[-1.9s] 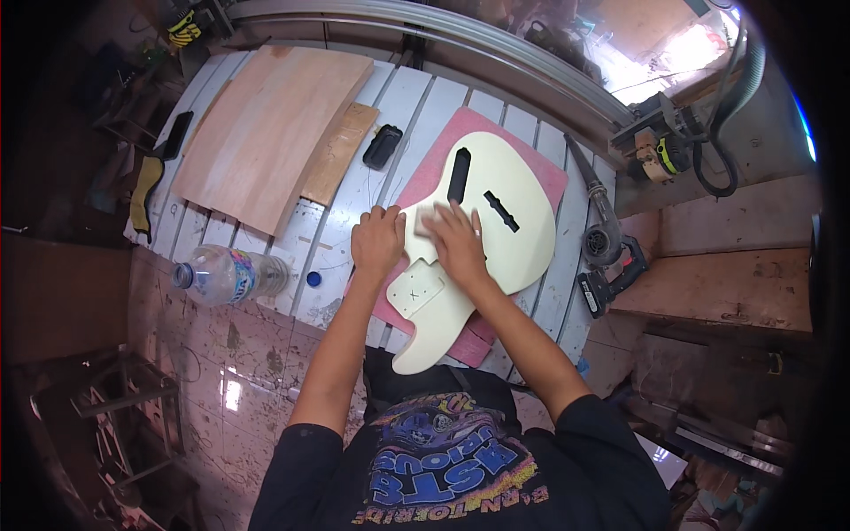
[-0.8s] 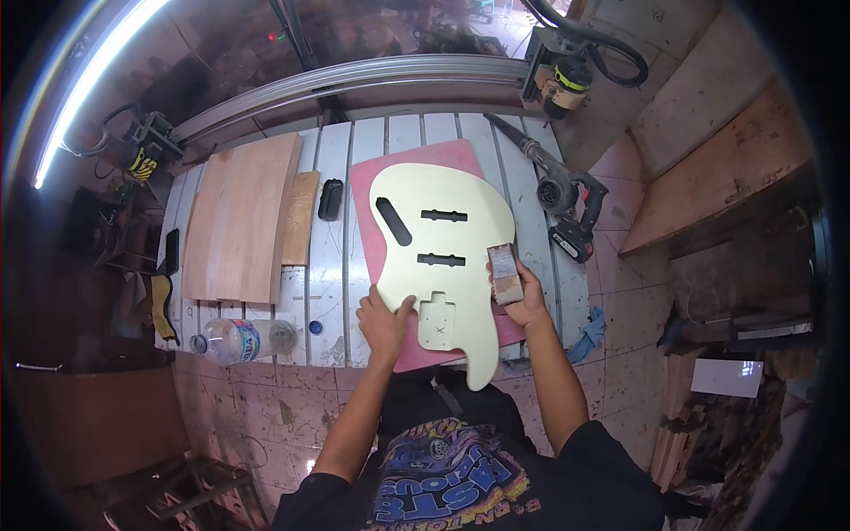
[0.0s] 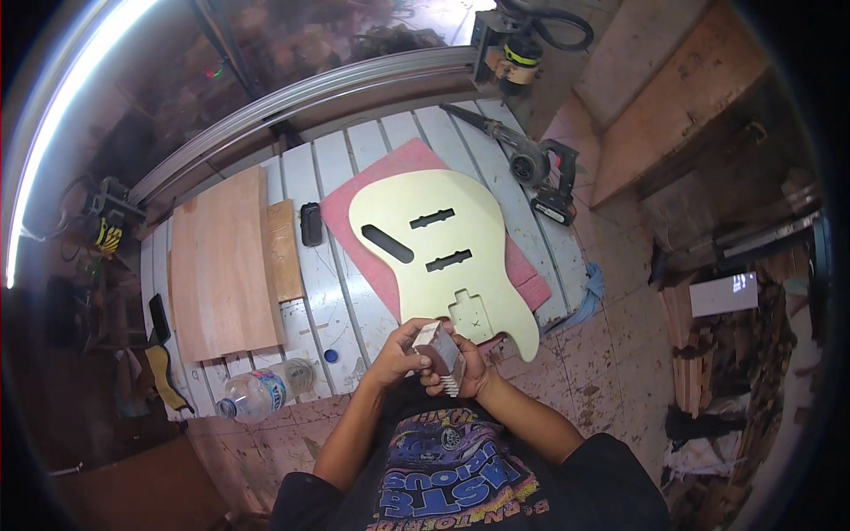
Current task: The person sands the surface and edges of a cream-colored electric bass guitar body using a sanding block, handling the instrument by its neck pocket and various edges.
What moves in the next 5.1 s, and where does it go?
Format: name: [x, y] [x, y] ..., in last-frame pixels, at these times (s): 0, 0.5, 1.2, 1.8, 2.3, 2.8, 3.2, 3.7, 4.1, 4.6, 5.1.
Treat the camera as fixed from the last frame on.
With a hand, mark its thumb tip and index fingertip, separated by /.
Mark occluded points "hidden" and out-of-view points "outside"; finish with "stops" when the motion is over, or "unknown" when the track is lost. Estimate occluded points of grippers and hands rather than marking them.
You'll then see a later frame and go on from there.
sanding block with sandpaper: [438, 352] [431, 294] [440, 304] [433, 316] [416, 298] [411, 297] [410, 283] [429, 317] [445, 319] [437, 279] [428, 278]
left hand: [430, 360]/[438, 321] [439, 302]/[430, 268] [439, 315]/[443, 282] [437, 324]/[438, 290] [419, 319]/[420, 282] [414, 318]/[412, 282] [413, 305]/[410, 271] [432, 323]/[429, 287] [444, 321]/[441, 289] [441, 300]/[437, 265] [433, 294]/[427, 260]
right hand: [446, 334]/[416, 347] [514, 308]/[530, 297] stops

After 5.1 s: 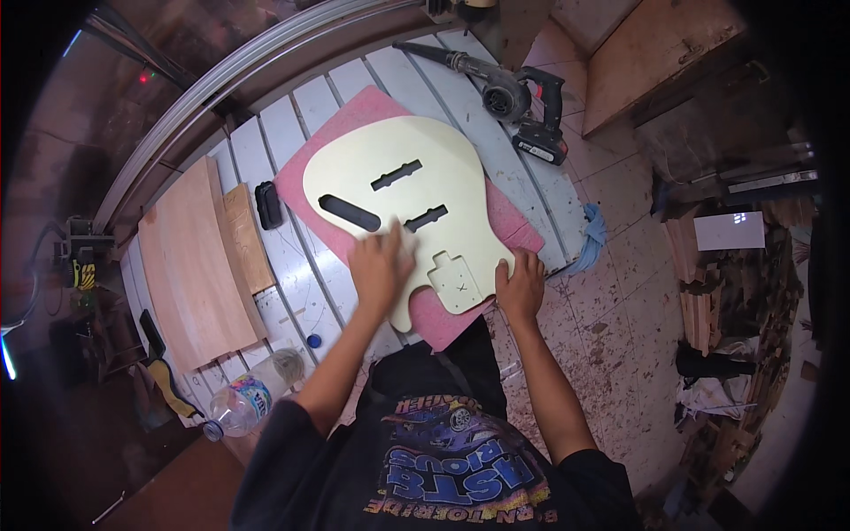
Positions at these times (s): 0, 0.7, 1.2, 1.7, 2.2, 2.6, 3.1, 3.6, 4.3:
sanding block with sandpaper: [402, 242] [389, 211] [406, 243] [407, 284] [405, 295] [421, 234] [460, 227] [446, 218] [491, 224]
left hand: [411, 258]/[398, 222] [403, 235]/[388, 200] [414, 261]/[401, 226] [411, 289]/[399, 255] [411, 301]/[394, 268] [428, 243]/[403, 221] [460, 236]/[437, 213] [455, 228]/[431, 203] [487, 231]/[468, 204]
right hand: [504, 264]/[516, 251] [504, 262]/[515, 249] [505, 262]/[517, 250] [505, 260]/[518, 249] [502, 258]/[515, 252] [497, 259]/[510, 246] [498, 255]/[510, 241] [541, 267]/[540, 258] [542, 273]/[540, 268]

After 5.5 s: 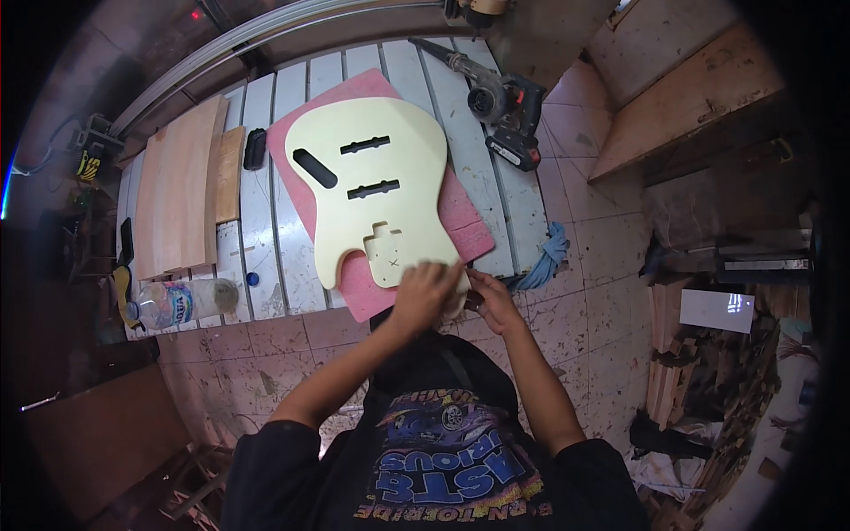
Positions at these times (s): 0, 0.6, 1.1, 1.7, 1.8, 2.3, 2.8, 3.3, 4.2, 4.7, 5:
sanding block with sandpaper: [454, 281] [456, 308] [441, 273] [454, 299] [435, 256] [442, 268] [444, 276] [438, 230] [407, 248] [349, 183] [374, 181]
left hand: [453, 289]/[455, 255] [447, 306]/[460, 278] [441, 291]/[445, 253] [451, 304]/[457, 270] [441, 280]/[442, 244] [440, 283]/[444, 245] [444, 291]/[452, 257] [442, 251]/[440, 219] [410, 261]/[415, 223] [361, 207]/[350, 169] [386, 205]/[379, 168]
right hand: [472, 278]/[462, 272] [465, 277]/[456, 269] [466, 276]/[459, 267] [482, 279]/[481, 282] [484, 279]/[482, 282] [484, 285]/[482, 285] [482, 279]/[479, 281] [482, 283]/[478, 282] [490, 264]/[483, 283] stops

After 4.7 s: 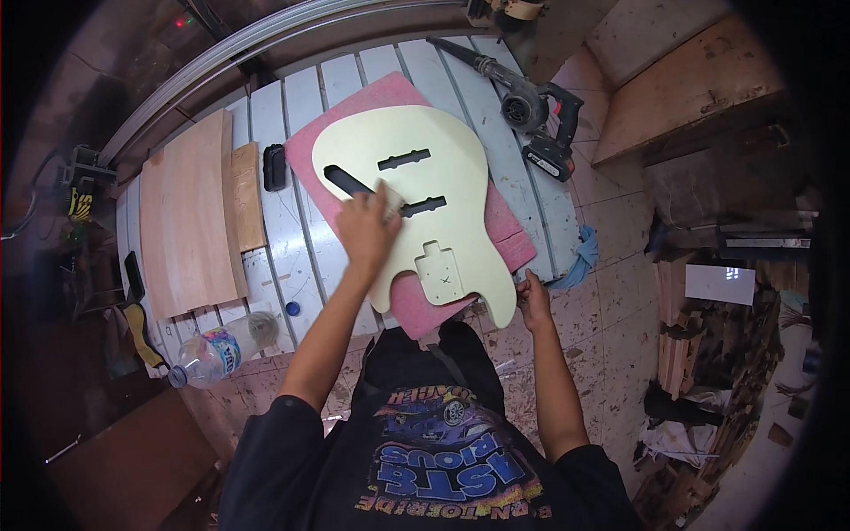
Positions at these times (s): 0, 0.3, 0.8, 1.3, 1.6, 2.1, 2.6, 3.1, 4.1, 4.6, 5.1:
sanding block with sandpaper: [388, 200] [415, 197] [462, 229] [455, 212] [450, 193] [480, 241] [446, 176] [417, 215] [379, 219] [415, 214] [460, 228]
left hand: [402, 223]/[389, 186] [429, 221]/[420, 183] [458, 240]/[464, 204] [451, 230]/[457, 192] [452, 223]/[458, 183] [473, 252]/[486, 216] [458, 203]/[456, 168] [421, 231]/[414, 195] [388, 245]/[376, 212] [425, 235]/[409, 201] [459, 241]/[444, 207]

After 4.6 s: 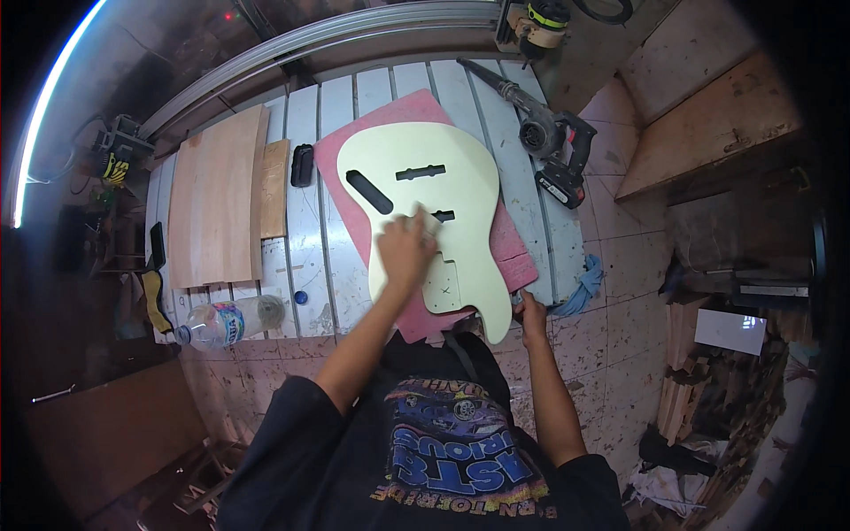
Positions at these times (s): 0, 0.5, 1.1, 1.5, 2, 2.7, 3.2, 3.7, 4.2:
sanding block with sandpaper: [425, 224] [466, 243] [411, 222] [449, 255] [458, 308] [463, 308] [516, 280] [522, 280] [533, 274]
left hand: [433, 246]/[421, 212] [465, 255]/[453, 221] [430, 231]/[409, 206] [455, 245]/[456, 231] [434, 288]/[449, 267] [450, 292]/[448, 279] [456, 244]/[404, 217] [386, 253]/[344, 241] [504, 306]/[504, 285]
right hand: [522, 289]/[516, 310] [518, 288]/[513, 308] [515, 293]/[505, 303] [505, 307]/[490, 308] [471, 298]/[468, 276] [477, 292]/[456, 287] [537, 269]/[516, 261] [542, 269]/[521, 265] [546, 269]/[542, 253]

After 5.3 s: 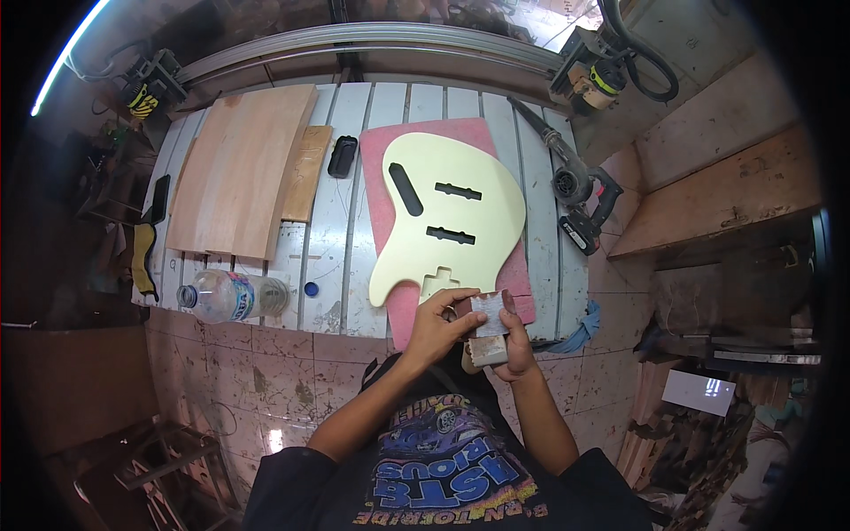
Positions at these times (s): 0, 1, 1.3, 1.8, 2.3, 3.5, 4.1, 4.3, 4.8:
sanding block with sandpaper: [487, 329] [497, 298] [473, 306] [494, 204] [451, 210] [449, 226] [450, 217] [450, 226] [464, 236]
left hand: [478, 315]/[476, 294] [429, 250]/[385, 226] [430, 219]/[389, 212] [425, 209]/[397, 211] [409, 206]/[397, 214] [398, 202]/[395, 212] stops
right hand: [505, 308]/[484, 294] [485, 300]/[498, 285] [464, 311]/[480, 287] [489, 225]/[489, 198] [453, 229]/[440, 205] [456, 242]/[438, 225] [456, 238]/[441, 218] [455, 242]/[439, 222] [470, 252]/[451, 236]

